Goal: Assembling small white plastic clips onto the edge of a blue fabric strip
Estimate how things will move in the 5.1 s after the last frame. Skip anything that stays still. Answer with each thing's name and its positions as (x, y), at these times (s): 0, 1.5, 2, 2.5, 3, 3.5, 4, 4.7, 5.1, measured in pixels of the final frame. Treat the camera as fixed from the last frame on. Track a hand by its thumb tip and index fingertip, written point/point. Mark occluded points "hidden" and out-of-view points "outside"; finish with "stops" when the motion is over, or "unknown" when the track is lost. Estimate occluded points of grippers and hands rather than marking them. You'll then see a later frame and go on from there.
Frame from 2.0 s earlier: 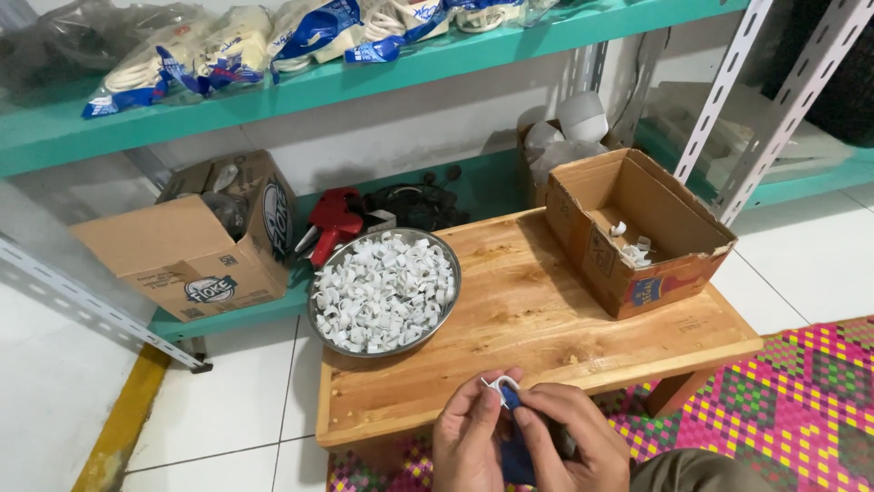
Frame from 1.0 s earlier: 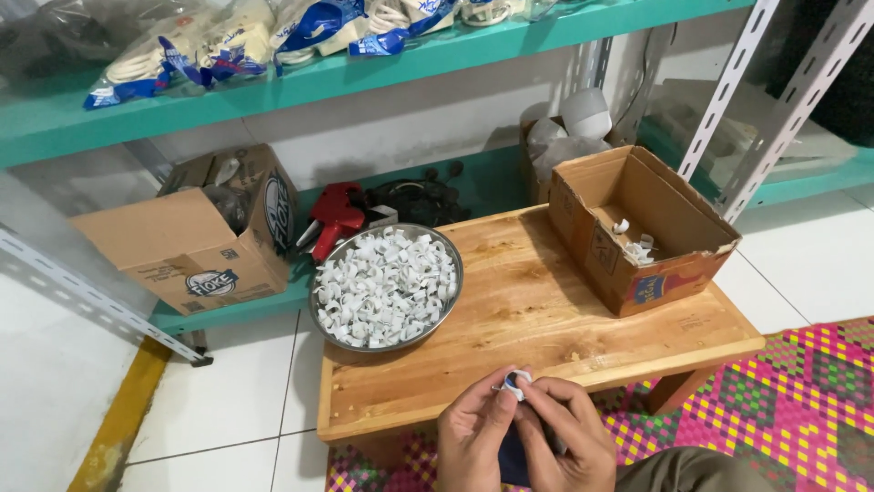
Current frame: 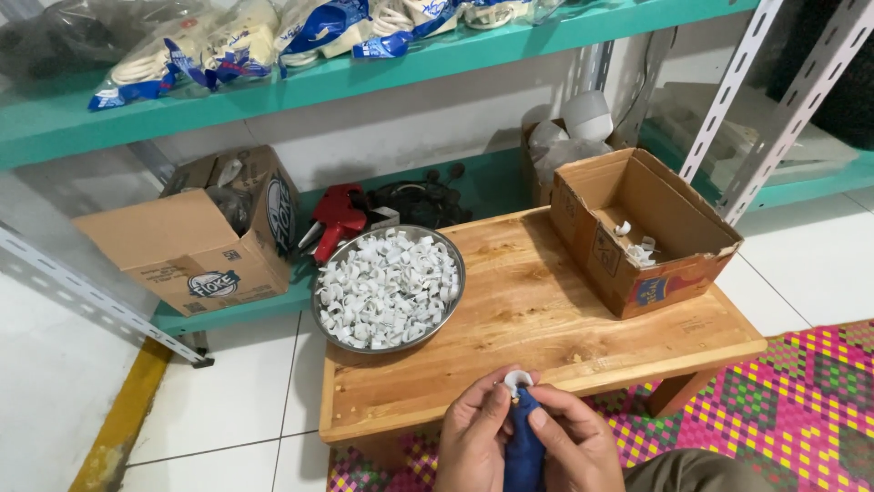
blue cloth: (524, 451) (525, 443) (521, 450) (540, 424) (600, 377) (613, 375) (577, 395) (504, 408) (504, 408)
small white plastic clip: (516, 381) (510, 384) (502, 390) (515, 363) (623, 254) hidden hidden hidden hidden
left hand: (506, 387)/(519, 369) (509, 393)/(510, 370) (493, 391)/(497, 378) (501, 366)/(512, 354) (620, 259)/(618, 247) (638, 246)/(638, 230) (536, 299)/(541, 283) (434, 322)/(429, 313) (434, 318)/(431, 320)
right hand: (535, 418)/(530, 391) (529, 387)/(526, 370) (523, 403)/(518, 384) (553, 372)/(554, 358) (644, 271)/(648, 259) (666, 265)/(668, 254) (557, 302)/(552, 286) (452, 309)/(445, 303) (452, 311)/(444, 304)

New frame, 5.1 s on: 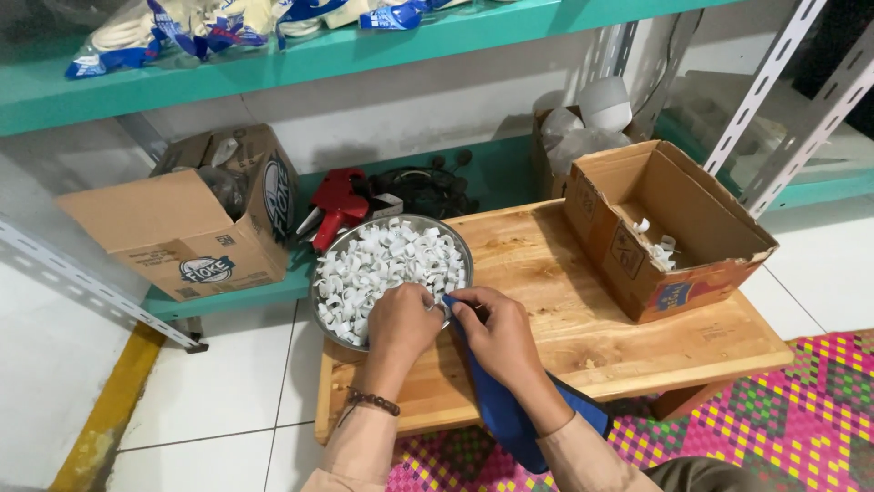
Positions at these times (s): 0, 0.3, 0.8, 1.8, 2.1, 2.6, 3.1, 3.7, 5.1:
blue cloth: (511, 407) (509, 408) (506, 402) (517, 427) (519, 427) (517, 426) (512, 432) (516, 431) (534, 443)
small white plastic clip: hidden (425, 301) (469, 311) (505, 342) (505, 346) (502, 347) (504, 349) (514, 366) (523, 373)
left hand: (438, 310)/(435, 311) (436, 301)/(429, 303) (463, 319)/(462, 304) (496, 349)/(497, 335) (503, 354)/(502, 339) (499, 353)/(500, 338) (494, 357)/(494, 340) (505, 358)/(512, 346) (515, 363)/(532, 353)
right hand: (458, 304)/(450, 296) (460, 305)/(450, 296) (494, 315)/(490, 302) (523, 365)/(518, 351) (530, 363)/(520, 352) (527, 367)/(518, 357) (529, 374)/(521, 363) (532, 381)/(529, 367) (542, 385)/(542, 372)

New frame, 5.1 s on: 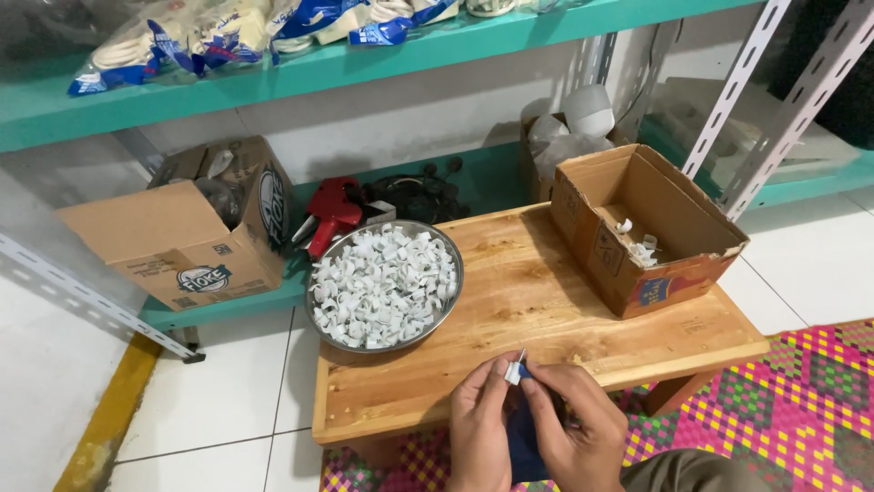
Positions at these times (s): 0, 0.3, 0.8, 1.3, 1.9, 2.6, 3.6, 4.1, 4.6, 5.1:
left hand: (505, 363)/(522, 353) (512, 363)/(515, 362) (520, 370)/(526, 357) (509, 371)/(521, 362) (516, 379)/(518, 366) (506, 372)/(516, 360) (516, 380)/(531, 370) (524, 386)/(527, 362) (509, 384)/(526, 363) (516, 388)/(521, 360)
right hand: (530, 381)/(530, 369) (531, 383)/(536, 370) (540, 383)/(539, 369) (528, 384)/(539, 367) (532, 391)/(535, 373) (532, 399)/(532, 381) (541, 392)/(537, 375) (539, 391)/(537, 372) stops

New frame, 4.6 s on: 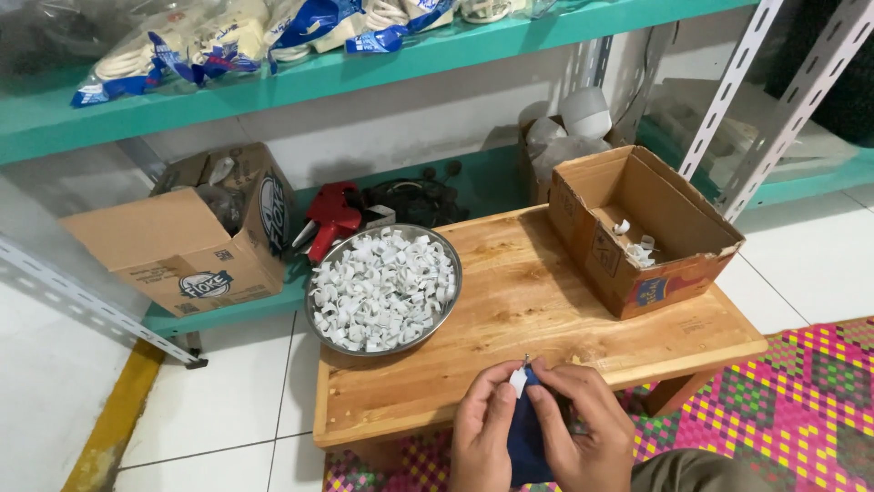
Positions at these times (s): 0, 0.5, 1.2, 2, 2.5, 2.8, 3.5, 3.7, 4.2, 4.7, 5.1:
blue cloth: (527, 437) (528, 436) (530, 438) (532, 434) (530, 453) (527, 450) (528, 454) (520, 455) (518, 459) (530, 447) (531, 450)
left hand: (507, 385)/(524, 364) (514, 389)/(519, 361) (515, 391)/(524, 365) (515, 389)/(510, 366) (521, 398)/(517, 379) (518, 396)/(520, 377) (516, 396)/(515, 384) (505, 393)/(506, 380) (507, 395)/(506, 383) (491, 386)/(499, 372) (514, 403)/(515, 380)
right hand: (536, 387)/(537, 371) (532, 390)/(529, 377) (532, 393)/(528, 377) (555, 388)/(549, 376) (532, 400)/(530, 388) (533, 409)/(524, 392) (532, 390)/(533, 383) (519, 402)/(518, 394) (523, 401)/(520, 394) (534, 392)/(525, 378) (536, 396)/(524, 389)

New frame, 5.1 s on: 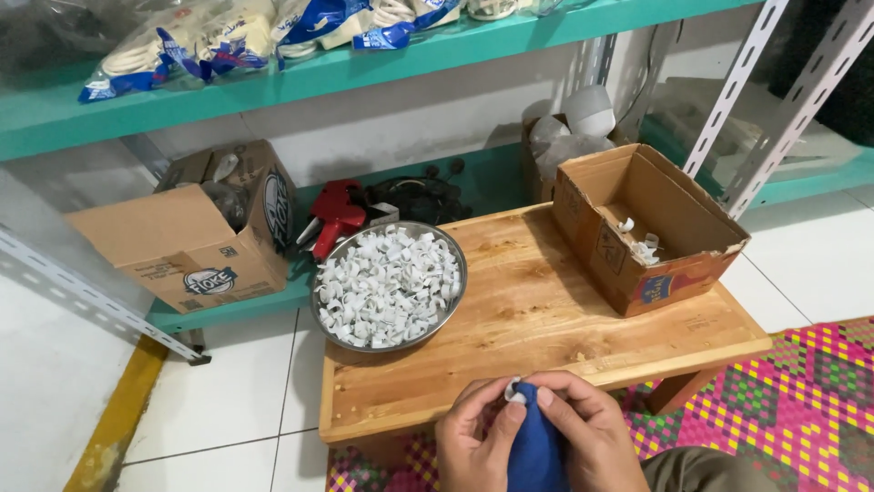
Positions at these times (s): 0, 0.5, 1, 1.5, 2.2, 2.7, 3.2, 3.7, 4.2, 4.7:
blue cloth: (535, 448) (528, 455) (520, 452) (517, 452) (518, 447) (523, 452) (541, 428) (607, 387) (627, 373) (578, 404)
small white plastic clip: (513, 391) (520, 387) (516, 390) (506, 389) (504, 391) (505, 396) (511, 363) (619, 273) hidden hidden
left hand: (520, 401)/(520, 379) (513, 405)/(530, 377) (513, 404)/(521, 379) (504, 402)/(512, 380) (505, 409)/(520, 386) (509, 411)/(515, 388) (511, 370)/(515, 355) (612, 285)/(616, 267) (649, 252)/(646, 231) (531, 308)/(538, 286)
right hand: (541, 395)/(529, 387) (526, 415)/(523, 394) (520, 412)/(516, 397) (515, 410)/(506, 398) (516, 413)/(518, 397) (523, 412)/(531, 406) (564, 386)/(563, 375) (634, 298)/(635, 290) (673, 266)/(672, 259) (553, 303)/(546, 295)

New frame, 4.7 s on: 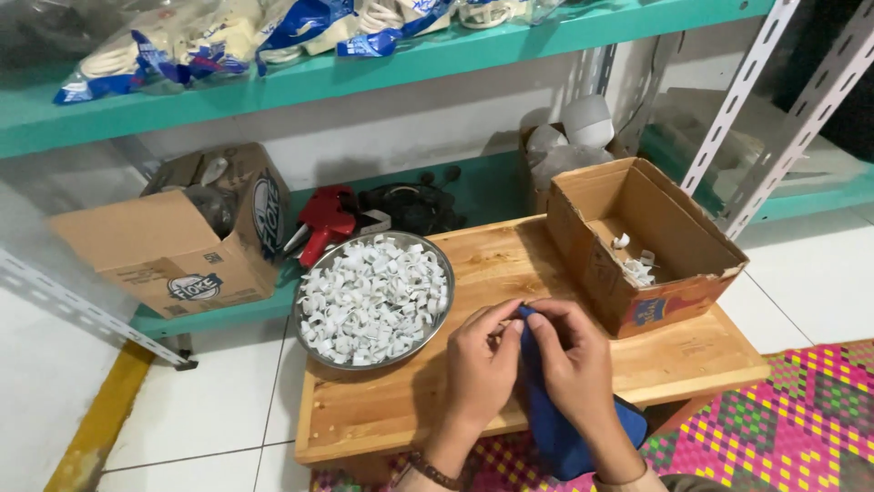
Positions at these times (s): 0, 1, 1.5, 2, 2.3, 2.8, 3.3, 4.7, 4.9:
blue cloth: (560, 424) (499, 424) (495, 425) (497, 426) (492, 427) (491, 431) (492, 433) (495, 444) (496, 445)
small white plastic clip: hidden hidden (428, 306) (428, 311) (442, 339) (464, 350) (458, 350) (450, 354) (451, 354)
left hand: (514, 322)/(522, 299) (428, 303)/(428, 304) (424, 305)/(429, 311) (426, 315)/(427, 318) (444, 349)/(440, 347) (466, 363)/(459, 341) (463, 362)/(452, 338) (448, 363)/(451, 344) (452, 364)/(451, 340)
right hand: (537, 317)/(531, 309) (451, 320)/(447, 316) (453, 320)/(447, 317) (460, 316)/(458, 311) (462, 325)/(459, 319) (473, 340)/(469, 333) (465, 348)/(457, 340) (460, 366)/(447, 359) (458, 359)/(451, 347)

